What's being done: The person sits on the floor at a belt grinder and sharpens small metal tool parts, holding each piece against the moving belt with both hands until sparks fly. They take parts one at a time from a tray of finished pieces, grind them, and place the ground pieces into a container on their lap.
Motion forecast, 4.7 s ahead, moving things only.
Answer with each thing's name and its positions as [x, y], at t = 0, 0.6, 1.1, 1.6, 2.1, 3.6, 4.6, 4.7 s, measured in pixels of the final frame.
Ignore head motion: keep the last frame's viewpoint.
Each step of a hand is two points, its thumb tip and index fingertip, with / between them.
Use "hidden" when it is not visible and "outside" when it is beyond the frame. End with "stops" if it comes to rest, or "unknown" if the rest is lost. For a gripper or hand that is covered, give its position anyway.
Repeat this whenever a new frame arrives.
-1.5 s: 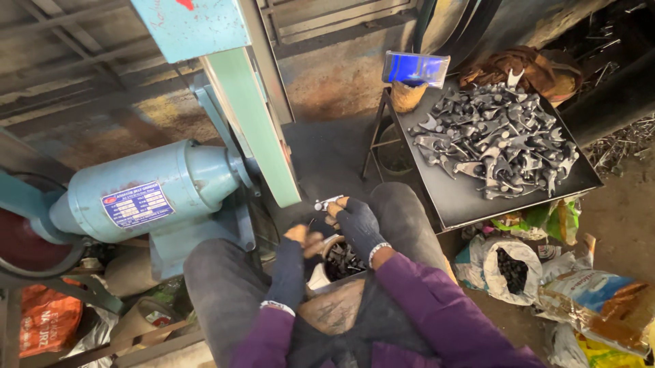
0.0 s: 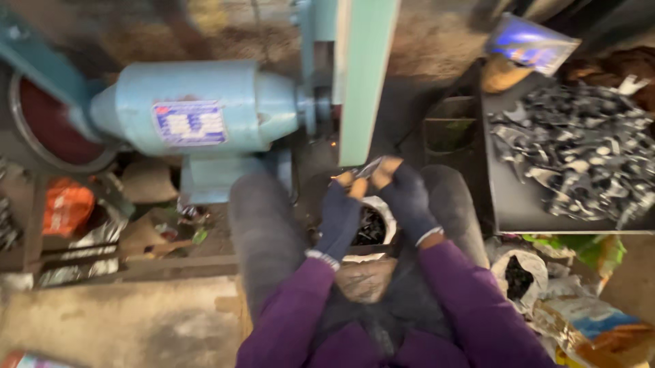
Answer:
small forked metal part: [367, 169] [354, 179] [348, 168] [346, 180] [364, 193] [366, 167] [347, 176] [354, 177]
left hand: [362, 182]/[359, 177] [340, 184]/[345, 178] [334, 169]/[335, 165] [331, 179]/[345, 184] [357, 182]/[353, 176] [359, 170]/[358, 163] [338, 179]/[343, 177] [351, 179]/[351, 180]
right hand: [373, 170]/[375, 161] [356, 187]/[353, 195] [350, 174]/[354, 174] [356, 184]/[359, 178] [370, 193]/[366, 203] [369, 174]/[363, 176] [354, 178]/[351, 174] [363, 185]/[360, 172]

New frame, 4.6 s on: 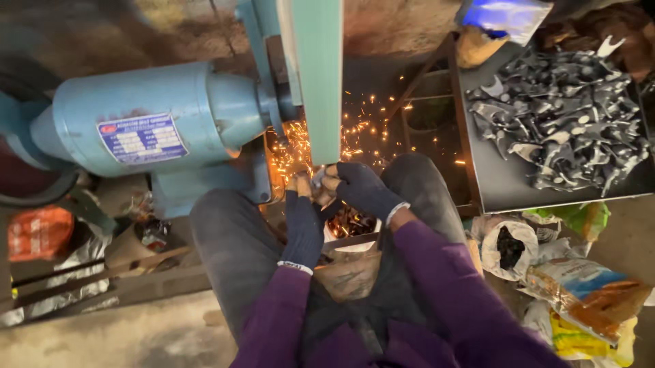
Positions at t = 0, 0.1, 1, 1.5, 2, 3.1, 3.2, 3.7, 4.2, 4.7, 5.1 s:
small forked metal part: [317, 180] [324, 180] [329, 175] [335, 194] [329, 176] hidden hidden hidden hidden hidden hidden
small forked metal part: [495, 89] [495, 89] [495, 89] [495, 89] [495, 89] [497, 89] [498, 87] [332, 201] [337, 172] [350, 150] [327, 165]
left hand: [309, 183]/[314, 180] [322, 183]/[322, 183] [319, 180]/[325, 175] [321, 183]/[338, 189] [318, 172]/[339, 177] [368, 203]/[354, 189] [367, 204]/[355, 191] [333, 200]/[338, 192] [328, 173]/[336, 173] [350, 169]/[350, 167] [316, 169]/[316, 161]
right hand: [324, 182]/[321, 177] [333, 189]/[330, 174] [322, 189]/[315, 168] [327, 214]/[317, 184] [326, 182]/[321, 172] [483, 108]/[485, 102] [488, 110]/[488, 103] [345, 226]/[341, 203] [341, 180]/[333, 183] [354, 144]/[355, 127] [331, 173]/[334, 173]

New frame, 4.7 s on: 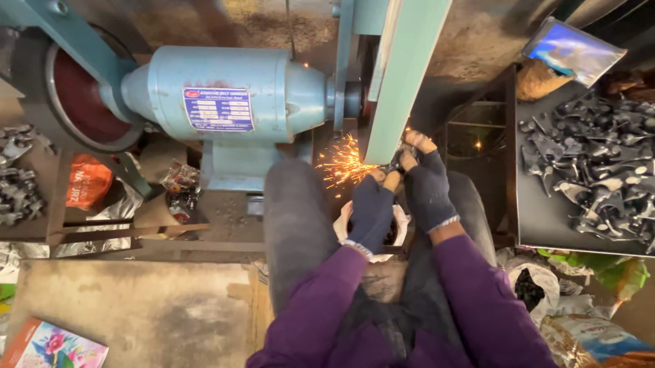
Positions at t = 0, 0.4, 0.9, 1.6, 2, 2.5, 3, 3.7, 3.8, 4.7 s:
small forked metal part: [397, 160] [372, 171] [359, 175] [394, 178] [367, 174] [388, 174] [365, 172] [375, 190] [378, 196] [380, 206]
left hand: [395, 178]/[394, 176] [363, 172]/[363, 165] [349, 178]/[356, 174] [392, 169]/[399, 183] [365, 172]/[367, 170] [378, 176]/[379, 171] [354, 171]/[351, 173] [372, 196]/[372, 195] [376, 198]/[377, 201] [362, 201]/[376, 206]
right hand: [405, 155]/[409, 139] [377, 178]/[378, 179] [364, 179]/[367, 177] [400, 180]/[391, 184] [354, 200]/[353, 194] [403, 170]/[401, 169] [366, 178]/[368, 177] [376, 210]/[374, 181] [372, 214]/[368, 182] [372, 227]/[374, 184]

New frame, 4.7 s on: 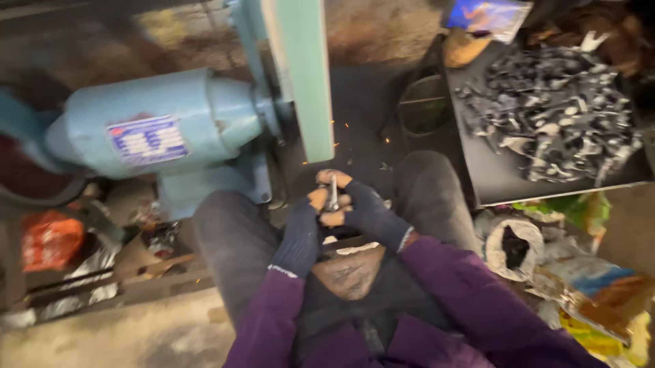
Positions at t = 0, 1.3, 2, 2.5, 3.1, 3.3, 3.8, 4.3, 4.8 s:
small forked metal part: [334, 198] [323, 175] hidden hidden hidden hidden hidden hidden hidden
small forked metal part: hidden hidden hidden [334, 186] [344, 147] [341, 158] [317, 166] [326, 186] [342, 162]
left hand: [318, 197]/[333, 199] [325, 184]/[328, 182] [354, 187]/[349, 176] [327, 194]/[331, 196] [348, 164]/[346, 161] [337, 173]/[336, 167] [306, 174]/[308, 171] [312, 184]/[319, 183] [338, 162]/[347, 170]
right hand: [327, 220]/[322, 178] [342, 180]/[340, 171] [411, 131]/[414, 122] [335, 186]/[337, 185] [346, 142]/[347, 124] [347, 161]/[349, 154] [316, 172]/[320, 170] [331, 192]/[335, 176] [347, 172]/[341, 181]

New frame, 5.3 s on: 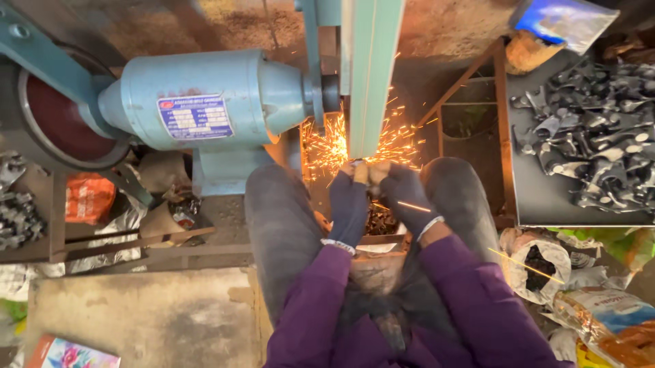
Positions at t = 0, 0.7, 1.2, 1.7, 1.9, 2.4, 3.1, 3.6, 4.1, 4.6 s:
small forked metal part: [363, 164] [354, 162] [345, 166] [367, 184] [366, 175] [364, 190] [365, 177] [365, 178] [368, 184] hidden
left hand: [362, 166]/[367, 167] [347, 164]/[346, 162] [335, 167]/[342, 167] [359, 181]/[371, 189] [352, 179]/[366, 176] [354, 186]/[360, 189] [351, 176]/[373, 179] [363, 174]/[362, 175] [367, 184]/[362, 176] [394, 203]/[380, 187]
right hand: [371, 170]/[367, 176] [359, 167]/[361, 167] [348, 171]/[353, 172] [360, 205]/[353, 172] [362, 188]/[350, 172] [359, 215]/[365, 173] [362, 187]/[352, 171] [371, 188]/[365, 174] [401, 174]/[395, 160] [526, 109]/[536, 90]

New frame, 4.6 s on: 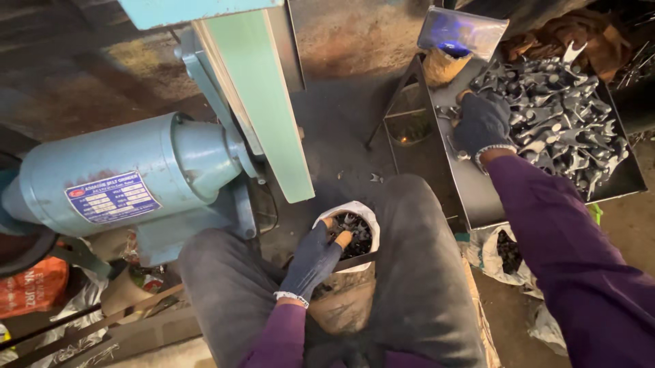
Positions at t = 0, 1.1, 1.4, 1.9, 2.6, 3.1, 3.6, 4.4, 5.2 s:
small forked metal part: [461, 106] [307, 234] [320, 205] [331, 179] [294, 200] [316, 220] [317, 200] [320, 195] [296, 204]
left hand: [347, 233]/[333, 219] [299, 219]/[309, 221] [309, 208]/[313, 204] [333, 197]/[332, 196] [286, 206]/[284, 198] [303, 213]/[303, 208] [319, 202]/[321, 201] [310, 202]/[315, 198] [286, 211]/[293, 207]
right hand: [452, 118]/[456, 99] [317, 244]/[318, 234] [323, 208]/[315, 211] [334, 177]/[333, 162] [300, 206]/[305, 203] [323, 227]/[324, 217] [326, 209]/[319, 217] [324, 206]/[323, 204] [299, 208]/[299, 206]

